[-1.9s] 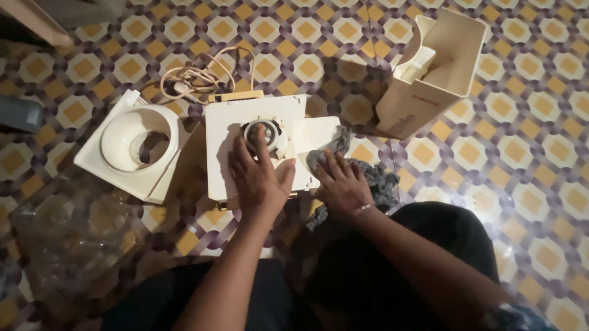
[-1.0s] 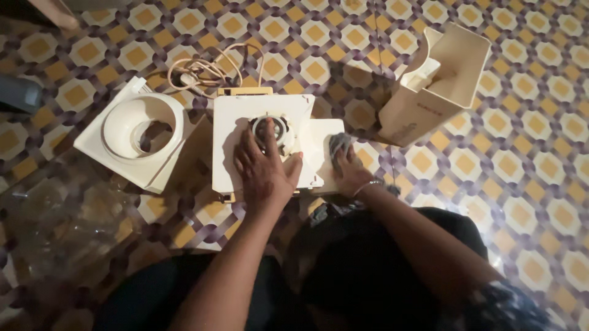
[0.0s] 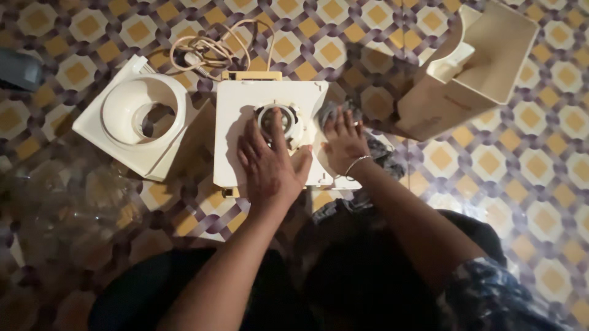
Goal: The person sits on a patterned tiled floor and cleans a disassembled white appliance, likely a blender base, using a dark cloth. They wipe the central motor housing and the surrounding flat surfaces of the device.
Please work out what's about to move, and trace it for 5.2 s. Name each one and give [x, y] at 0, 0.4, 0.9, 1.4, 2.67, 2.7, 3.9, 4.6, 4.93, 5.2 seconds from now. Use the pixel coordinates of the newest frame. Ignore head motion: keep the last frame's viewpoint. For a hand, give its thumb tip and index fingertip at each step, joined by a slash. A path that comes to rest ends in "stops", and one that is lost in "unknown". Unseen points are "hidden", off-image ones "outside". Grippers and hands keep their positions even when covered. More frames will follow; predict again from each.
dark grey cloth: [375, 158] [375, 179] [352, 151] [357, 174] [367, 169] [368, 170] [352, 183] [397, 182] [375, 171] [332, 159]
white appliance motor base: [279, 135] [277, 140] [271, 138] [270, 135] [278, 132] [278, 131] [288, 141] [284, 154] [281, 156] [275, 146]
left hand: [308, 150]/[271, 109] [307, 151]/[270, 111] [306, 151]/[269, 113] [308, 148]/[270, 108] [321, 149]/[277, 109] [321, 148]/[278, 109] [337, 183]/[330, 177] [311, 212]/[304, 144] [308, 213]/[259, 140] [310, 207]/[254, 147]
right hand: [326, 143]/[331, 118] [324, 197]/[314, 175] [317, 185]/[320, 143] [323, 120]/[330, 102] [332, 126]/[348, 101] [333, 121]/[348, 98] [340, 182]/[361, 174] [419, 127]/[407, 138] [397, 139]/[394, 129] [329, 183]/[333, 144]

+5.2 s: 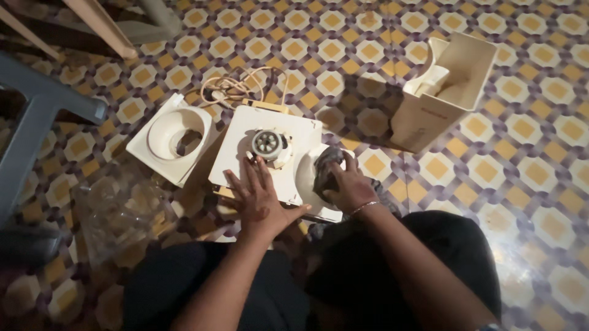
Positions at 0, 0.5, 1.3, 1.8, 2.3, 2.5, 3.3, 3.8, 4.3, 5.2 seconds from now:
dark grey cloth: [329, 172] [309, 205] [304, 176] [305, 166] [314, 174] [320, 170] [316, 166] [309, 164] [315, 167] [311, 182]
white appliance motor base: [275, 158] [270, 153] [260, 143] [263, 141] [264, 144] [263, 141] [261, 142] [261, 144] [263, 146] [267, 148]
left hand: [307, 211]/[258, 159] [288, 213]/[249, 149] [286, 193]/[240, 136] [289, 176]/[237, 128] [286, 184]/[240, 133] [286, 184]/[242, 131] [286, 183]/[240, 133] [287, 181]/[237, 130] [283, 156]/[242, 134] [279, 155]/[239, 135]
right hand: [328, 194]/[330, 159] [313, 207]/[303, 183] [309, 155]/[320, 143] [312, 144]/[322, 132] [322, 150]/[328, 140] [328, 139]/[332, 128] [324, 134]/[323, 115] [321, 140]/[313, 121] [317, 141]/[318, 116] [293, 203]/[286, 189]

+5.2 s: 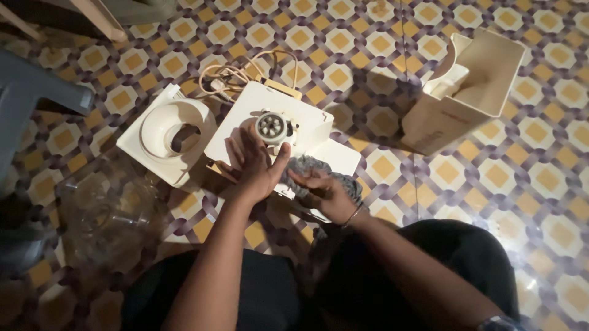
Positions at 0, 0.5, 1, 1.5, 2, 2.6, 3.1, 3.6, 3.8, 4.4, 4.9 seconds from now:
dark grey cloth: [322, 177] [308, 166] [307, 187] [307, 194] [306, 197] [302, 200] [294, 192] [316, 199] [300, 200] [311, 200] [300, 211]
right hand: [303, 199]/[296, 183] [307, 165]/[316, 144] [299, 173]/[310, 155] [307, 192]/[302, 160] [302, 198]/[302, 166] [294, 207]/[296, 175] [289, 200]/[291, 154] [310, 189]/[306, 161] [289, 199]/[290, 158] [307, 200]/[303, 166] [296, 211]/[294, 183]

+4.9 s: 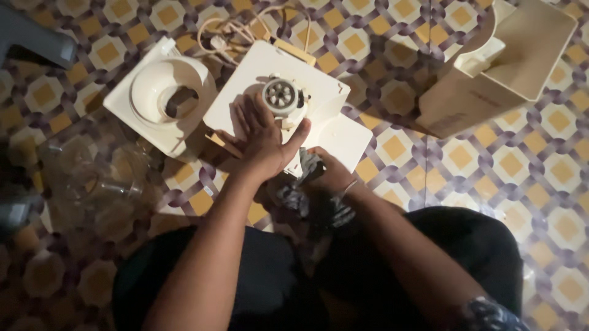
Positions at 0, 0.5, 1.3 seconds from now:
dark grey cloth: [308, 188] [311, 177] [318, 182]
right hand: [304, 188]/[302, 158] [313, 170]/[313, 146] [315, 173]/[314, 142]

